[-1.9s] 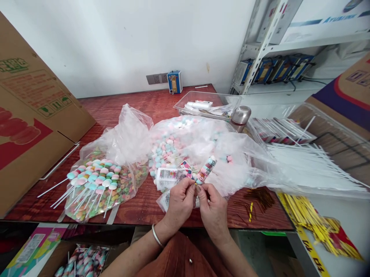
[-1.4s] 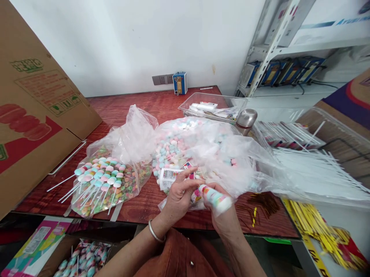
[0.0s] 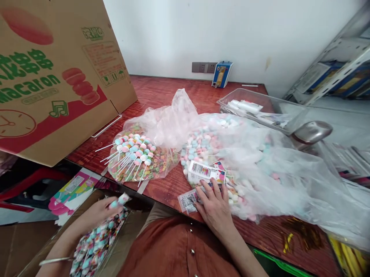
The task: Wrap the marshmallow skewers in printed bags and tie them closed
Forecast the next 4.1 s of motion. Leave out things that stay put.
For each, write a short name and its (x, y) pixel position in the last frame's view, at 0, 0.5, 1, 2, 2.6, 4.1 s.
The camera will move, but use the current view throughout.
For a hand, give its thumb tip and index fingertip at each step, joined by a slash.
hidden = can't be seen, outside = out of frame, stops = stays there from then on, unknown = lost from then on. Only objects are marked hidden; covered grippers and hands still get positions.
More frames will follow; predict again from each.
stack of printed bags: (207, 172) (207, 172) (212, 176) (210, 170) (218, 170) (217, 177)
single clear printed bag: (189, 201) (192, 197) (196, 196) (206, 180) (215, 168) (191, 185)
right hand: (196, 199)/(196, 187) (195, 197)/(203, 183) (197, 195)/(204, 191) (222, 171)/(220, 170) (222, 182)/(222, 178) (206, 194)/(200, 188)

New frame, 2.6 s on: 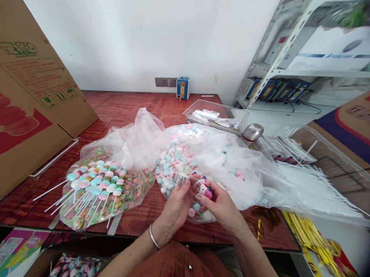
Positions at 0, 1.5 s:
single clear printed bag: (188, 183) (170, 206)
left hand: (190, 181)/(197, 179) (174, 198)/(169, 197)
right hand: (197, 195)/(198, 190) (185, 212)/(179, 207)

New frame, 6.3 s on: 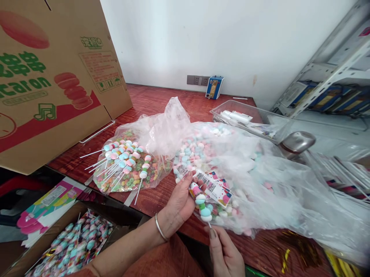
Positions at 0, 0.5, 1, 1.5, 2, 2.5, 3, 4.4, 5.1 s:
single clear printed bag: (186, 176) (185, 176) (185, 174) (184, 175) (188, 175) (191, 175) (190, 177) (194, 182) (192, 175)
pastel marshmallow skewer: (201, 202) (199, 200) (195, 195) (194, 194) (195, 193) (197, 193) (195, 192) (197, 197) (197, 196)
left hand: (193, 171)/(193, 172) (193, 171)/(194, 174) (188, 169)/(191, 167) (190, 169)/(191, 172) (193, 173)/(198, 176) (198, 178)/(199, 184) (192, 173)/(195, 175) (195, 173)/(200, 174) (197, 171)/(199, 176)

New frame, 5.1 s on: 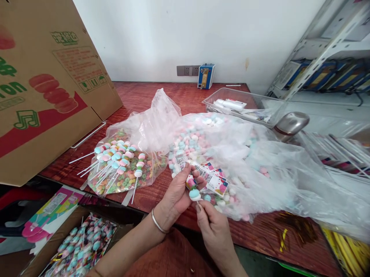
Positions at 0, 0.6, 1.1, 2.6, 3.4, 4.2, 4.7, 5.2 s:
single clear printed bag: (186, 168) (187, 169) (190, 172) (185, 157) (190, 157) (193, 157) (194, 158) (184, 153)
pastel marshmallow skewer: (193, 189) (196, 190) (196, 190) (188, 171) (187, 171) (189, 171) (189, 171) (187, 165)
left hand: (190, 164)/(193, 169) (194, 169)/(199, 170) (194, 169)/(198, 176) (192, 169)/(192, 166) (193, 177)/(195, 170) (193, 175)/(196, 173) (193, 175)/(193, 162) (187, 167)/(187, 160)
right hand: (199, 205)/(194, 211) (202, 204)/(197, 208) (200, 205)/(198, 203) (192, 186)/(187, 189) (196, 174)/(193, 175) (195, 175)/(193, 174) (198, 176)/(195, 176) (191, 187)/(191, 188)

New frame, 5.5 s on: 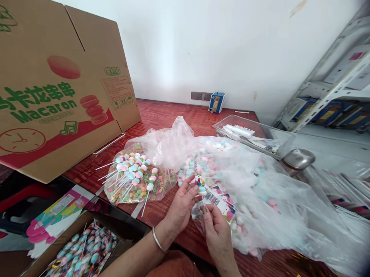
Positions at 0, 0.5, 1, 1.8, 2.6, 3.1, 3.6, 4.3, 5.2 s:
single clear printed bag: (198, 178) (195, 183) (198, 183) (197, 185) (195, 187) (197, 186) (194, 188) (205, 181) (220, 183)
pastel marshmallow skewer: (201, 186) (197, 190) (200, 189) (199, 191) (198, 197) (200, 196) (199, 198) (208, 191) (215, 196)
left hand: (197, 185)/(196, 176) (201, 186)/(200, 178) (196, 188)/(198, 185) (196, 189)/(195, 189) (198, 174)/(198, 177) (196, 173)/(202, 177) (191, 172)/(200, 177) (212, 188)/(210, 182) (219, 206)/(220, 188)
right hand: (204, 209)/(200, 212) (202, 212)/(199, 214) (203, 211)/(200, 211) (204, 214)/(201, 214) (204, 214)/(203, 212) (209, 210)/(203, 215) (206, 215)/(201, 221) (213, 209)/(208, 216) (220, 205)/(219, 199)

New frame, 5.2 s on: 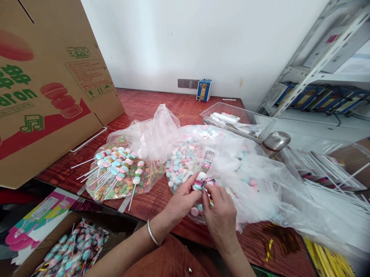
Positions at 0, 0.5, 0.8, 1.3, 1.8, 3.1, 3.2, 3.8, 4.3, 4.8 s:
single clear printed bag: (204, 170) (206, 171) (204, 170) (205, 170) (196, 168) (192, 169) (195, 171) (200, 175) (202, 178) (206, 176)
left hand: (203, 192)/(204, 174) (203, 191)/(205, 174) (202, 187)/(205, 173) (203, 187)/(202, 173) (200, 180)/(200, 174) (194, 170)/(199, 169) (197, 172)/(200, 172) (205, 178)/(207, 179) (209, 193)/(197, 167) (209, 191)/(203, 172)
right hand: (205, 190)/(203, 185) (204, 190)/(203, 189) (203, 190)/(201, 188) (203, 187)/(203, 186) (200, 191)/(198, 187) (207, 197)/(205, 191) (206, 194)/(204, 188) (209, 193)/(205, 191) stops

